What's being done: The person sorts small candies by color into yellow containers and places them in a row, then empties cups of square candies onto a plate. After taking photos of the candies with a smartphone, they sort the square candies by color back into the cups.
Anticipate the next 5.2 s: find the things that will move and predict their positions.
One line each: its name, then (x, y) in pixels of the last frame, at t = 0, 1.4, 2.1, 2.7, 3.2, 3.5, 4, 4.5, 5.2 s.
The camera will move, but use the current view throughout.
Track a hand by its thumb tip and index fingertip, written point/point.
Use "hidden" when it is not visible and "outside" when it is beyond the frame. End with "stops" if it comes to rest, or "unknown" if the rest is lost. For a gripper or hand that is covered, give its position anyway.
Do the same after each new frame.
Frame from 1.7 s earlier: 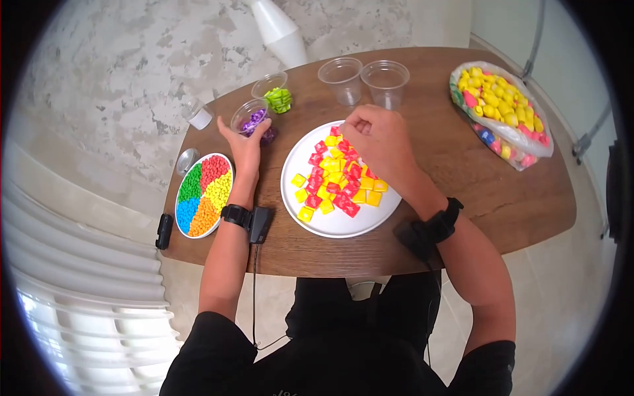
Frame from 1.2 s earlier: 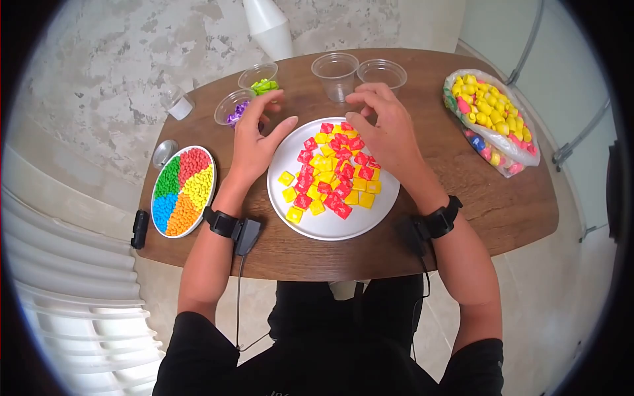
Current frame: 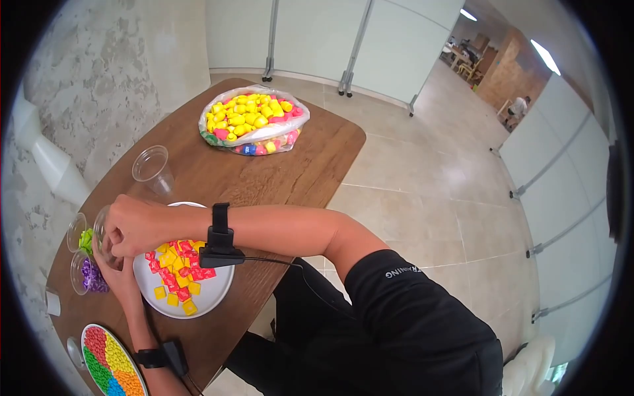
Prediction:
clear plastic cup for red candies: (109, 236) (121, 244) (126, 241) (125, 243) (130, 241) (130, 242) (129, 242) (124, 254) (119, 253)
red square candy: hidden (160, 234) (124, 261) (126, 257) (124, 257) (124, 258) hidden hidden hidden
red square candy: hidden hidden hidden hidden (147, 228) (129, 254) hidden hidden hidden
left hand: (126, 246)/(94, 233) (140, 258)/(102, 235) (144, 257)/(106, 232) (142, 257)/(106, 232) (143, 260)/(106, 233) (144, 261)/(106, 233) (144, 260)/(105, 233) (138, 260)/(107, 236) (135, 265)/(103, 237)
right hand: (122, 247)/(125, 240) (163, 236)/(162, 228) (139, 224)/(139, 224) (174, 237)/(185, 225) (152, 231)/(154, 229) (134, 233)/(128, 234) (170, 226)/(174, 217) (150, 239)/(153, 231) (177, 212)/(179, 206)

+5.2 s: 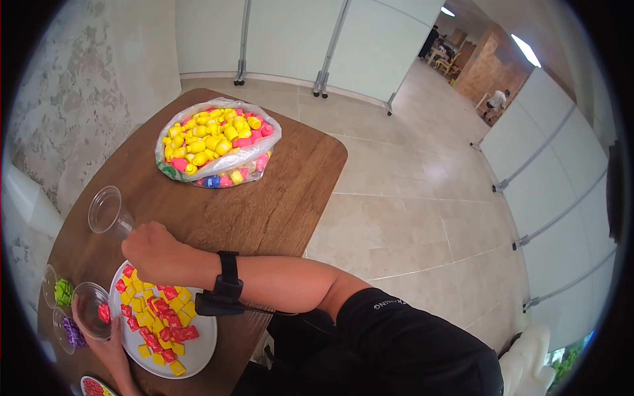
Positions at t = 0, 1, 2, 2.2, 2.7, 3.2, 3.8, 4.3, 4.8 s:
right hand: (143, 266)/(143, 260) (148, 274)/(145, 262) (161, 277)/(163, 268) (153, 279)/(157, 269) (149, 279)/(155, 267) (114, 305)/(112, 303) (154, 281)/(156, 272) (152, 284)/(152, 278) (128, 309)/(120, 308)

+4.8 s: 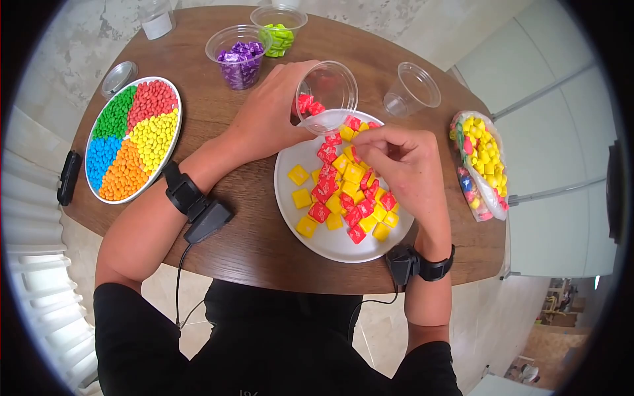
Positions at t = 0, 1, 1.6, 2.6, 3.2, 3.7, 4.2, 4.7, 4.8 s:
red square candy: hidden hidden (377, 185) (378, 180) (350, 126) hidden hidden hidden hidden
red square candy: (389, 146) (389, 146) (389, 146) (389, 146) (389, 146) (389, 146) (389, 146) (398, 155) (400, 158)
right hand: (363, 152)/(357, 139) (373, 185)/(383, 176) (375, 166)/(368, 169) (382, 185)/(387, 179) (374, 152)/(359, 135) (408, 142)/(406, 138) (397, 151)/(391, 135) (400, 162)/(402, 152) (401, 164)/(402, 157)

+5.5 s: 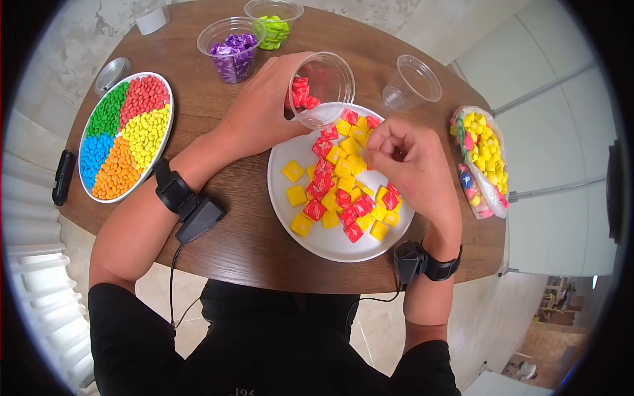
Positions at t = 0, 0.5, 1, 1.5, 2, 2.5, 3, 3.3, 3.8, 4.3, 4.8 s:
red square candy: (372, 122) (372, 122) (372, 122) (378, 131) (357, 142) (329, 149) (346, 150) (351, 164) (315, 95) hidden hidden
red square candy: (350, 116) (350, 116) (350, 116) (350, 116) (350, 116) (350, 116) (350, 116) (350, 116) (350, 116) (351, 120) (370, 138)
right hand: (373, 156)/(378, 151) (365, 135)/(358, 111) (383, 129)/(381, 114) (380, 136)/(384, 133) (359, 145)/(364, 144) (366, 130)/(364, 117) (345, 155)/(351, 147) (356, 166)/(365, 164) (372, 119)/(367, 93) (374, 140)/(361, 124) (380, 147)/(375, 134)

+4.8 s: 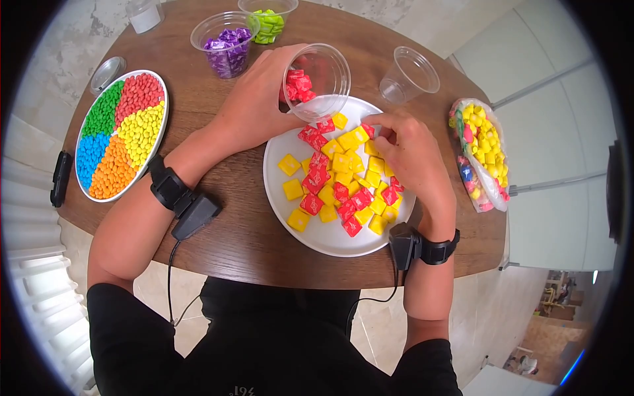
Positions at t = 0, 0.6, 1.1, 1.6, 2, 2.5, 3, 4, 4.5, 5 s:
red square candy: (368, 130) (380, 122) (348, 105) (319, 92) hidden hidden hidden hidden hidden hidden
red square candy: (325, 125) (325, 125) (325, 125) (325, 125) (325, 125) (334, 126) (344, 110) hidden hidden hidden
red square candy: hidden (308, 134) (308, 134) (308, 134) (308, 134) (308, 134) (308, 134) (308, 134) (308, 134) (330, 132)
right hand: (377, 139)/(372, 126) (380, 123)/(385, 122) (363, 165)/(376, 170) (389, 92)/(370, 75) (348, 137)/(339, 129) (333, 142)/(337, 141) (346, 124)/(349, 111) (349, 121)/(344, 108) (313, 161)/(308, 141) (336, 130)/(348, 141)

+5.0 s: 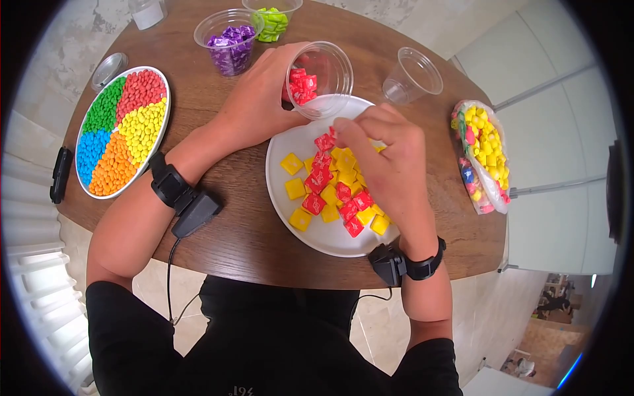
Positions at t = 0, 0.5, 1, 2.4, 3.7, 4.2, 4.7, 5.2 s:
red square candy: (324, 143) (324, 143) (324, 143) (322, 147) (318, 83) hidden hidden hidden
red square candy: hidden hidden hidden hidden (318, 183) (320, 180) (355, 148) hidden
right hand: (339, 130)/(351, 141) (350, 144)/(371, 154) (357, 146)/(363, 144) (328, 149)/(334, 140) (356, 133)/(344, 115) (325, 188)/(333, 175) (362, 145)/(365, 145) (343, 140)/(341, 115)

